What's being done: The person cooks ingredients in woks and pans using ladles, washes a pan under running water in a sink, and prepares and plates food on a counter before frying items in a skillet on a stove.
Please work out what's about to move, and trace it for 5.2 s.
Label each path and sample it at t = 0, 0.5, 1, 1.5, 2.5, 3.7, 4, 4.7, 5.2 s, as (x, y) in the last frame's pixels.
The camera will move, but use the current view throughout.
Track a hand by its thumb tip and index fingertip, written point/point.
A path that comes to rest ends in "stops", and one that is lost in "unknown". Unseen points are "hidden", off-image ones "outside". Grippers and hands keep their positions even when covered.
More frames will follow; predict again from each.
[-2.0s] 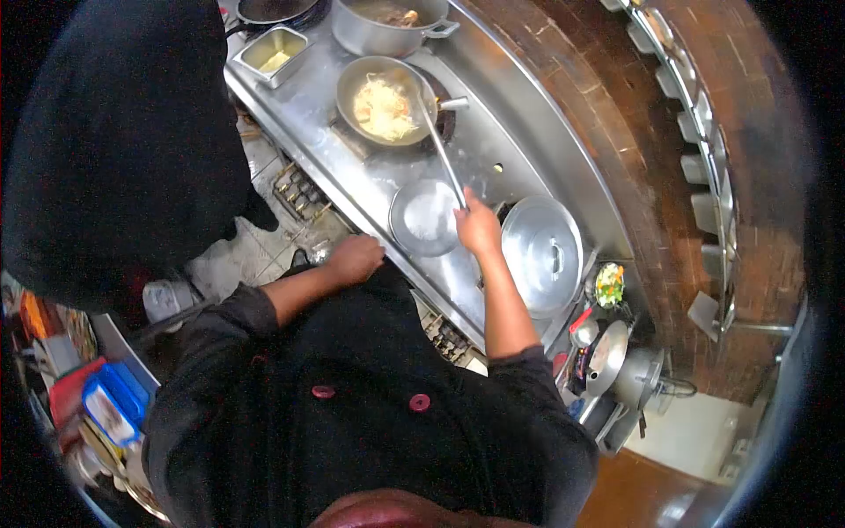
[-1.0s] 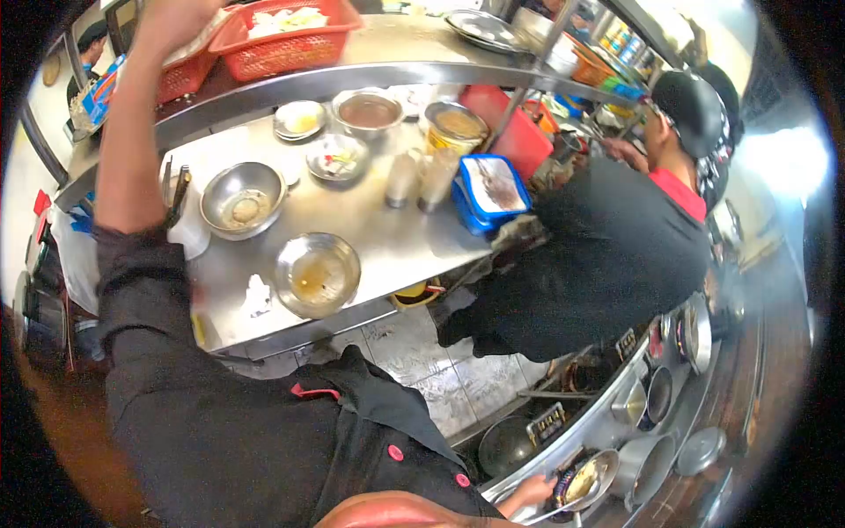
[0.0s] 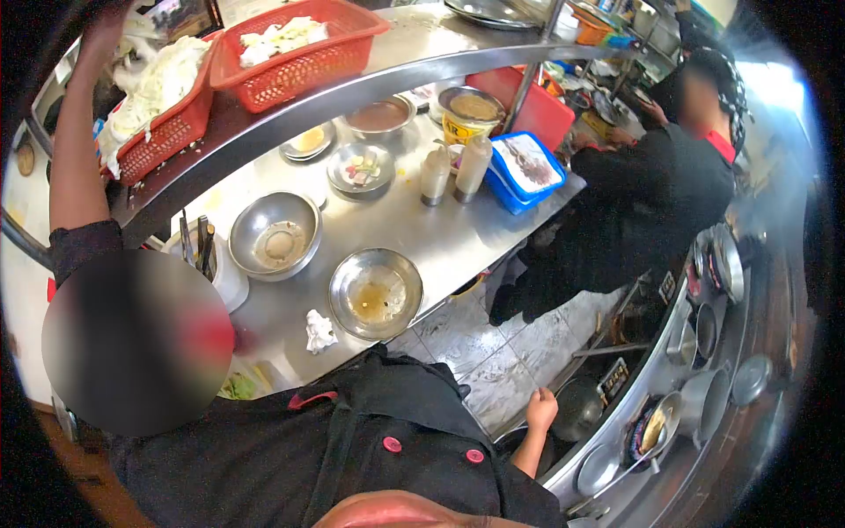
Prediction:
long steel ladle: (618, 479) (618, 479) (635, 475) (630, 471) (666, 457) (655, 473) (651, 458) (636, 465) (651, 456)
handful of shredded cabbage: (135, 55) (467, 242) (686, 402) (677, 426) hidden hidden hidden hidden hidden
left hand: (115, 9)/(114, 1) outside (701, 392)/(697, 390) (675, 419)/(681, 419) (609, 367)/(607, 367) (536, 338)/(532, 337) (558, 335)/(555, 331) (617, 438)/(617, 432) (613, 438)/(612, 436)
right hand: (537, 389)/(541, 386) (560, 413)/(564, 410) (608, 481)/(613, 489) (598, 492)/(601, 498) (658, 485)/(654, 490) (647, 506)/(647, 505) (643, 481)/(639, 483) (640, 470)/(643, 473) (649, 482)/(650, 481)

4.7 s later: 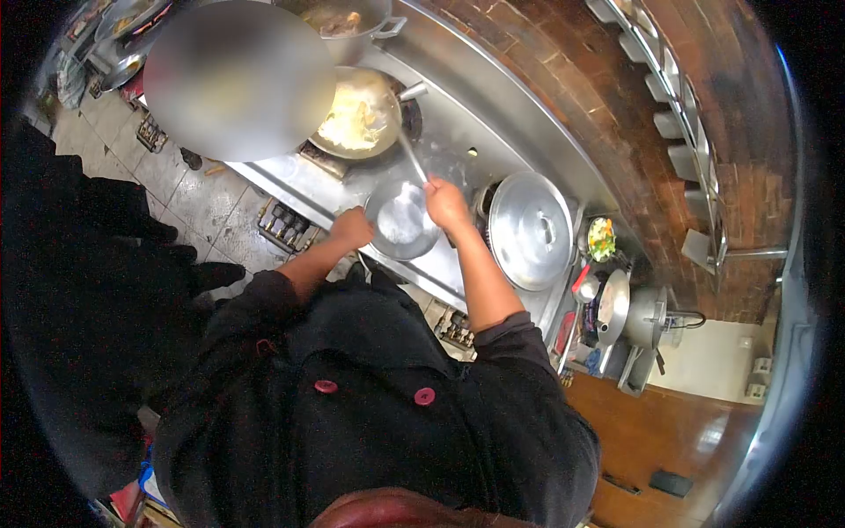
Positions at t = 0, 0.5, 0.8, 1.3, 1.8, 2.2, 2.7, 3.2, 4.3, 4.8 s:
long steel ladle: (413, 161) (402, 146) (448, 167) (404, 178) (426, 222) (426, 234) (424, 249) stops
round steel plate: (403, 219) (402, 227) (322, 225) (277, 128) (366, 105) (378, 137) hidden hidden hidden hidden
black frying pan: hidden hidden hidden hidden hidden hidden (403, 273) (403, 273) (396, 252) (411, 347)
left hand: (370, 221)/(360, 214) (370, 226)/(366, 224) (292, 247)/(291, 245) (237, 133)/(232, 136) (363, 97)/(364, 94) (367, 156)/(374, 138) (288, 363)/(296, 352) (331, 383)/(326, 372) (371, 406)/(363, 405) (386, 401)/(386, 401)
right hand: (427, 179)/(431, 163) (455, 171)/(452, 160) (515, 199)/(511, 185) (428, 227)/(431, 215) (424, 268)/(420, 261) (420, 288)/(430, 275) (456, 382)/(452, 378) (455, 402)/(456, 396) (390, 266)/(400, 263) (415, 347)/(415, 347)

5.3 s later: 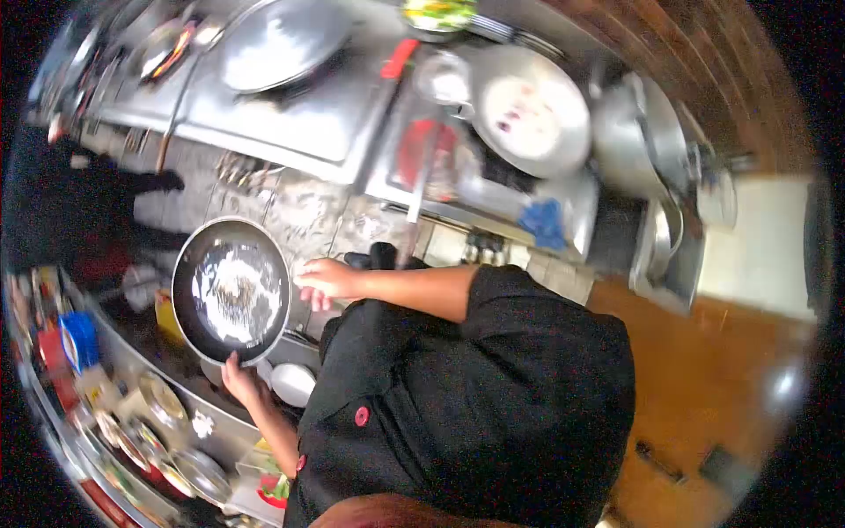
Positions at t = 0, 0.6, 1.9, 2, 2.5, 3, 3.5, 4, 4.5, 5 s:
black frying pan: (231, 290) (621, 335) (718, 223) (717, 219) (715, 209) (716, 216) (712, 218) (708, 211) (716, 217) (731, 260)
curved metal faucet spout: hidden hidden (753, 200) (753, 200) (753, 200) (753, 200) (753, 200) (753, 200) (753, 200) (738, 153)
left hand: (233, 351)/(232, 347) (532, 354)/(525, 345) (691, 215)/(686, 216) (689, 212)/(685, 211) (693, 206)/(691, 197) (696, 210)/(695, 197) (690, 210)/(688, 200) (691, 203)/(689, 192) (699, 210)/(700, 198) (701, 262)/(704, 246)
right hand: (299, 275)/(301, 283) (704, 245)/(698, 241) (713, 185)/(707, 180) (706, 181)/(701, 177) (688, 199)/(683, 204) (688, 189)/(682, 189) (692, 183)/(689, 182) (686, 189)/(683, 189) (668, 213)/(662, 211) (710, 160)/(705, 163)

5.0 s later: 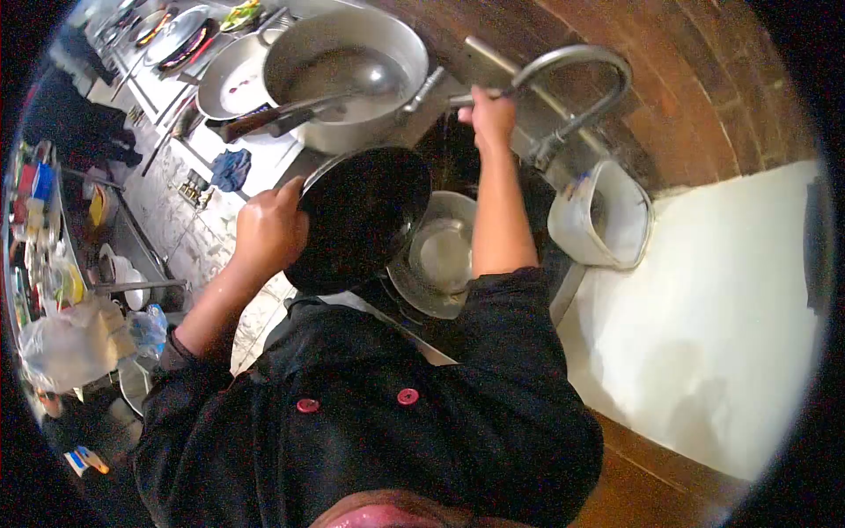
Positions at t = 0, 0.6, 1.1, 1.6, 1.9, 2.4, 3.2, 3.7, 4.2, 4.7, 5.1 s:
long steel ladle: (132, 67) (132, 67) (132, 67) (132, 67) (132, 67) (132, 67) (141, 49) (138, 29) (135, 40) (137, 39) (143, 40)
round steel plate: hidden hidden hidden (146, 29) (146, 29) (146, 29) (146, 29) (146, 29) (139, 34) (133, 34) (114, 27)
black frying pan: (357, 219) (316, 239) (137, 272) (88, 258) (74, 230) (62, 173) (94, 79) (137, 61) stops
curved metal faucet spout: (554, 59) (568, 81) (568, 81) hidden hidden hidden hidden hidden hidden hidden hidden
left hand: (294, 211)/(295, 179) (249, 273)/(240, 238) (109, 305)/(95, 283) (75, 282)/(70, 273) (61, 249)/(59, 243) (49, 192)/(50, 188) (81, 89)/(83, 87) (121, 62)/(125, 61) (126, 36)/(126, 39) (124, 36)/(124, 38) (108, 27)/(108, 29)
right hand: (475, 83)/(474, 94) (465, 105)/(469, 110) (287, 211)/(306, 194) (129, 205)/(137, 203) (95, 171)/(100, 168) (94, 123)/(99, 125) (119, 78)/(119, 79) (119, 51)/(125, 39) (117, 54)/(126, 46) (119, 51)/(129, 46) (128, 50)/(136, 41)

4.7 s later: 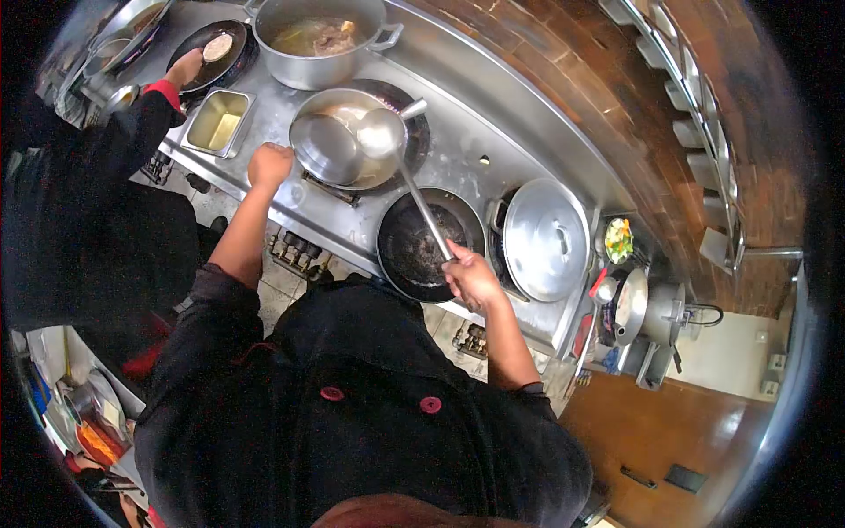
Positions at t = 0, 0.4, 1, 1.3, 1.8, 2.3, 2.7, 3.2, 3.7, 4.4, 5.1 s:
long steel ladle: (420, 201) (418, 199) (410, 194) (400, 178) (367, 195) (397, 219) (391, 203) (404, 186) (446, 206) (414, 231) (497, 233)
round steel plate: (326, 148) (303, 133) (260, 198) (262, 181) stops
translucent squeeze bottle: outside outside outside outside outside outside outside outside outside (255, 527) (311, 233)
left hand: (288, 146)/(278, 149) (270, 130)/(268, 137) (268, 224)/(264, 226) (262, 214)/(259, 216) (305, 188)/(304, 187) (326, 184)/(323, 182) (283, 301)/(278, 297) (290, 367)/(284, 365) (259, 509)/(258, 514) (259, 517)/outside (312, 261)/(295, 224)
right hand: (445, 265)/(444, 239) (439, 247)/(442, 218) (442, 257)/(444, 229) (430, 241)/(433, 212) (423, 251)/(410, 222) (458, 278)/(456, 248) (434, 260)/(440, 232) (453, 215)/(445, 191) (523, 228)/(505, 204) (436, 232)/(434, 207) (543, 228)/(526, 209)

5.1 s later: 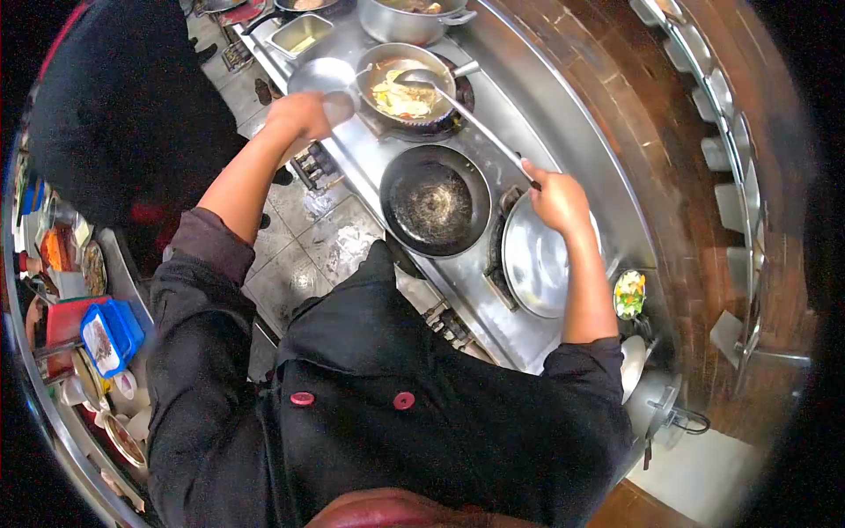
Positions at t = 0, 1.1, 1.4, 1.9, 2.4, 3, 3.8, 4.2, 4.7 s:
long steel ladle: (478, 127) (454, 126) (443, 132) (439, 130) (433, 127) (395, 144) (379, 140) (379, 140) hidden
translucent squeeze bottle: (327, 110) (131, 399) (127, 400) (126, 417) (126, 417) hidden hidden hidden hidden
left hand: (315, 126)/(319, 100) (139, 388)/(136, 405) (130, 388)/(126, 408) (112, 482)/(108, 495) unknown
right hand: (541, 185)/(528, 160) (492, 187)/(489, 162) (459, 169)/(451, 147) (427, 171)/(426, 167) (399, 155)/(393, 153) (368, 163)/(362, 164) (543, 391)/(550, 386) (554, 379)/(560, 378) (556, 376)/(558, 377)

